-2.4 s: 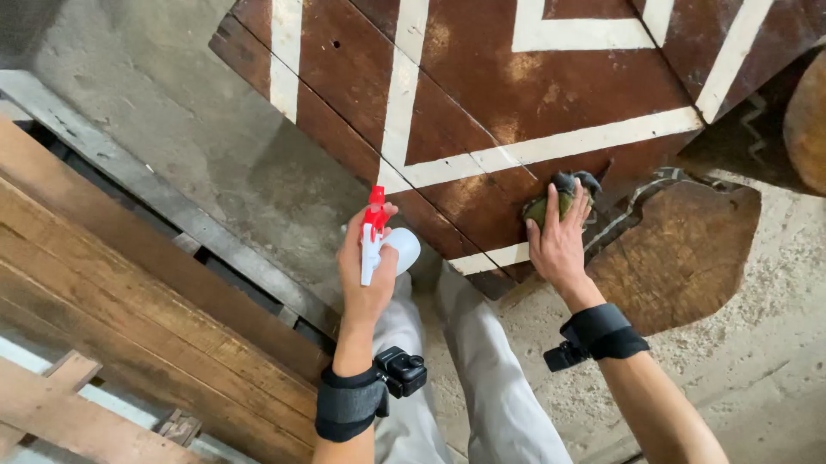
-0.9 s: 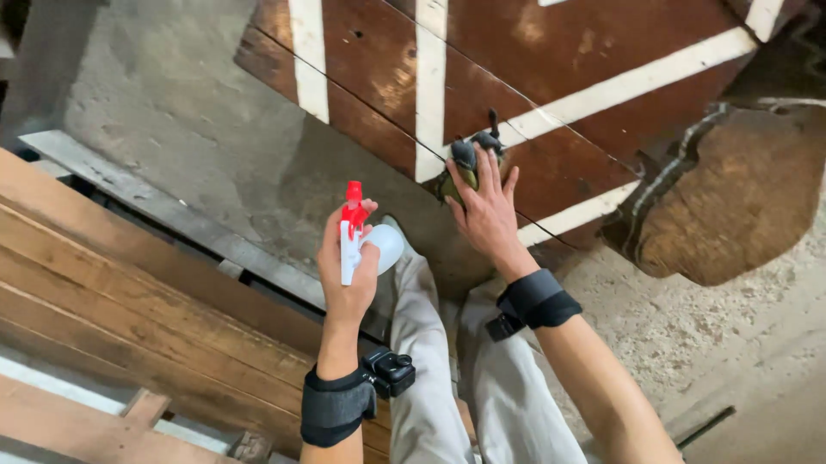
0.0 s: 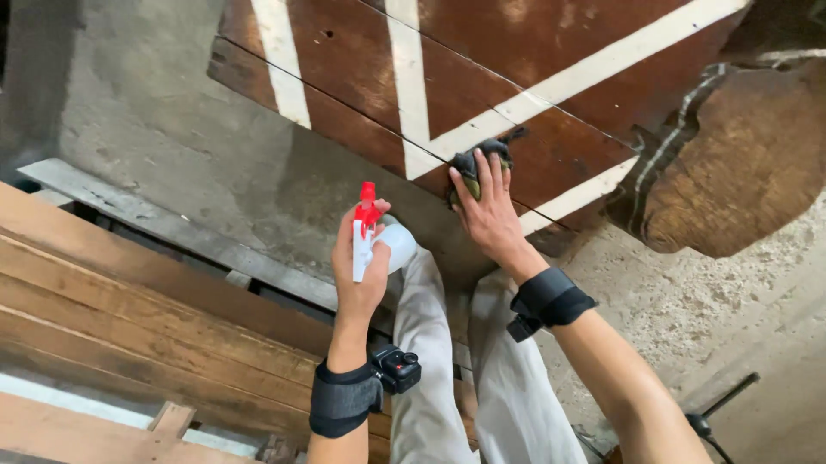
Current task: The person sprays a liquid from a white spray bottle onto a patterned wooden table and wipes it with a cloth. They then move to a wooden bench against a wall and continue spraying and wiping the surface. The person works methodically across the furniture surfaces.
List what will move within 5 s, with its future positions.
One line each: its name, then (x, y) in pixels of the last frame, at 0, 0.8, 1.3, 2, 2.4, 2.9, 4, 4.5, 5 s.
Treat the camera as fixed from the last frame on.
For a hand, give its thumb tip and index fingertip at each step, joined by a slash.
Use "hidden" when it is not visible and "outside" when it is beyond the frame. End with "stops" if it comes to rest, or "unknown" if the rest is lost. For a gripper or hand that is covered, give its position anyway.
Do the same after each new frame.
white spray bottle with red nozzle: (381, 237) (230, 216) (382, 239) (376, 205) (252, 195) (266, 160) outside outside outside
dark green cloth: (480, 169) (244, 27) (504, 129) (540, 101) outside outside outside outside outside
left hand: (378, 243)/(371, 201) (230, 219)/(216, 178) (378, 243)/(372, 202) (374, 206)/(367, 164) (254, 200)/(235, 157) (268, 171)/(238, 120) (404, 10)/outside outside outside
right hand: (456, 206)/(453, 169) (234, 81)/(213, 17) (481, 167)/(486, 124) (505, 131)/(528, 84) (313, 27)/outside outside outside outside outside

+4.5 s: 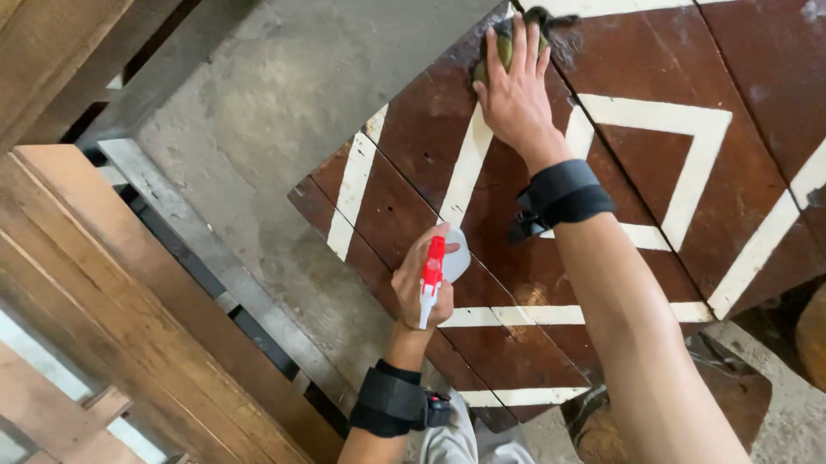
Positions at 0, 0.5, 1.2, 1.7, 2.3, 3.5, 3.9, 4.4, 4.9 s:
dark green cloth: (514, 45) (512, 45) (653, 251) (614, 198) (479, 38) (560, 180) (558, 182) (482, 104) (465, 95)
right hand: (478, 83)/(493, 27) (484, 80)/(497, 27) (619, 273)/(641, 235) (578, 224)/(598, 184) (448, 76)/(456, 21) (525, 204)/(542, 166) (522, 204)/(542, 164) (456, 131)/(468, 86) (449, 109)/(455, 75)

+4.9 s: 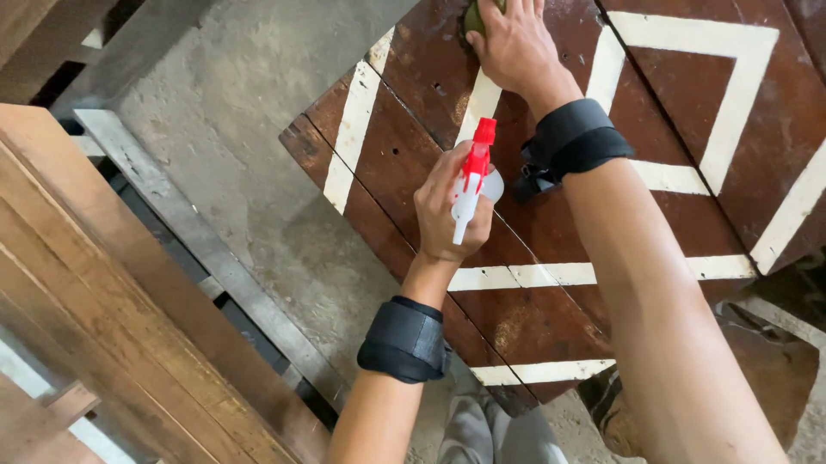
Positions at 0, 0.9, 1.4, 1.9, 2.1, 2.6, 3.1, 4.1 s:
white spray bottle with red nozzle: (476, 183) (390, 225) (395, 210) (387, 197) (391, 210) (430, 260) (481, 343) (417, 283)
dark green cloth: (490, 17) (530, 143) (447, 63) (419, 42) (430, 93) (490, 185) (552, 281) (400, 118)
left hand: (480, 187)/(474, 144) (384, 223)/(382, 191) (401, 211)/(384, 171) (389, 203)/(375, 157) (389, 213)/(381, 172) (425, 263)/(426, 226) (477, 337)/(484, 319) (420, 285)/(407, 248)
right hand: (472, 35)/outside (499, 184)/(505, 133) (421, 113)/(420, 58) (402, 87)/(393, 32) (423, 136)/(404, 88) (480, 221)/(465, 183) (535, 316)/(530, 277) (388, 159)/(375, 113)

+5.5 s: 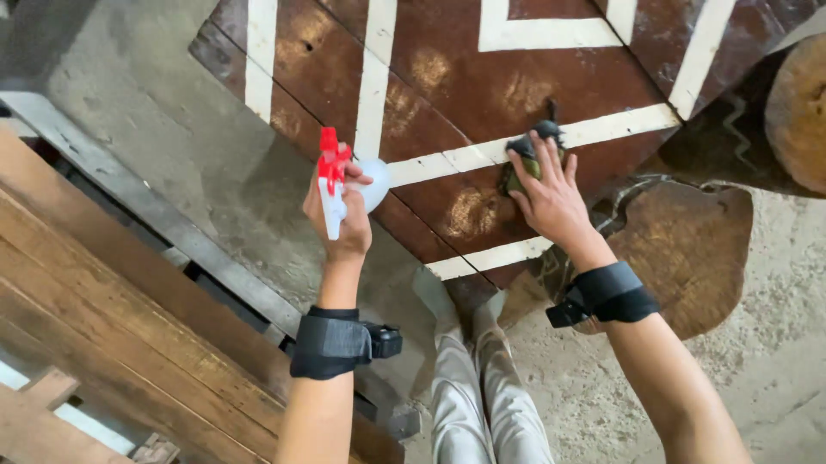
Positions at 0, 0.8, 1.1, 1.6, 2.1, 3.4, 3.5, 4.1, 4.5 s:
white spray bottle with red nozzle: (348, 183) (476, 458) outside outside outside outside outside outside outside
dark green cloth: (533, 156) (627, 283) (724, 453) hidden outside outside outside outside outside
left hand: (347, 186)/(339, 149) (474, 449)/(489, 378) outside outside outside outside outside outside outside
right hand: (513, 193)/(512, 151) (615, 302)/(613, 254) outside/(716, 415) unknown

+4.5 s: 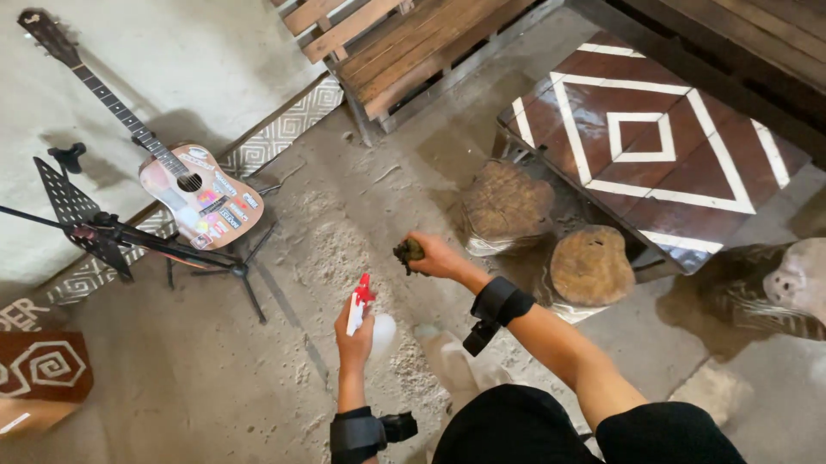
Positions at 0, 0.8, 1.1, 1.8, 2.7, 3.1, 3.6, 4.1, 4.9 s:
white spray bottle with red nozzle: (372, 322) (629, 312) (709, 319) outside (800, 165) (782, 161) (771, 168) (783, 172) (792, 198)
dark green cloth: (409, 253) (688, 240) (789, 242) outside outside (779, 165) (767, 174) (766, 177) (817, 147)
left hand: (367, 315)/(367, 292) (622, 305)/(622, 280) (704, 303)/(703, 281) outside (803, 165)/(798, 160) (782, 162)/(782, 153) (772, 170)/(769, 160) (785, 174)/(778, 161) (797, 194)/(790, 187)
right hand: (408, 263)/(403, 247) (684, 255)/(677, 232) (784, 259)/(776, 232) outside (820, 182)/outside (784, 175)/(783, 155) (777, 185)/(766, 162) (773, 187)/(764, 164) (820, 149)/(818, 134)

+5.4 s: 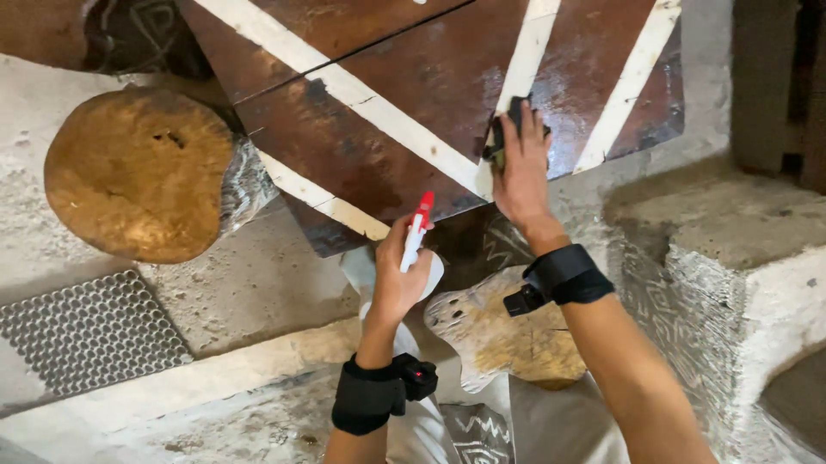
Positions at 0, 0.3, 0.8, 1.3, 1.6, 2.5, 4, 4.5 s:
white spray bottle with red nozzle: (421, 253) (358, 276) (391, 269) (253, 350) outside outside hidden hidden
dark green cloth: (514, 133) (377, 187) (439, 174) (535, 204) (429, 331) hidden hidden hidden
left hand: (421, 249)/(423, 220) (358, 271)/(356, 246) (389, 262)/(388, 231) (253, 335)/(246, 292) (10, 451)/outside outside unknown
right hand: (496, 167)/(503, 116) (369, 213)/(350, 175) (461, 200)/(428, 166) (538, 221)/(532, 183) (436, 344)/(427, 284) unknown

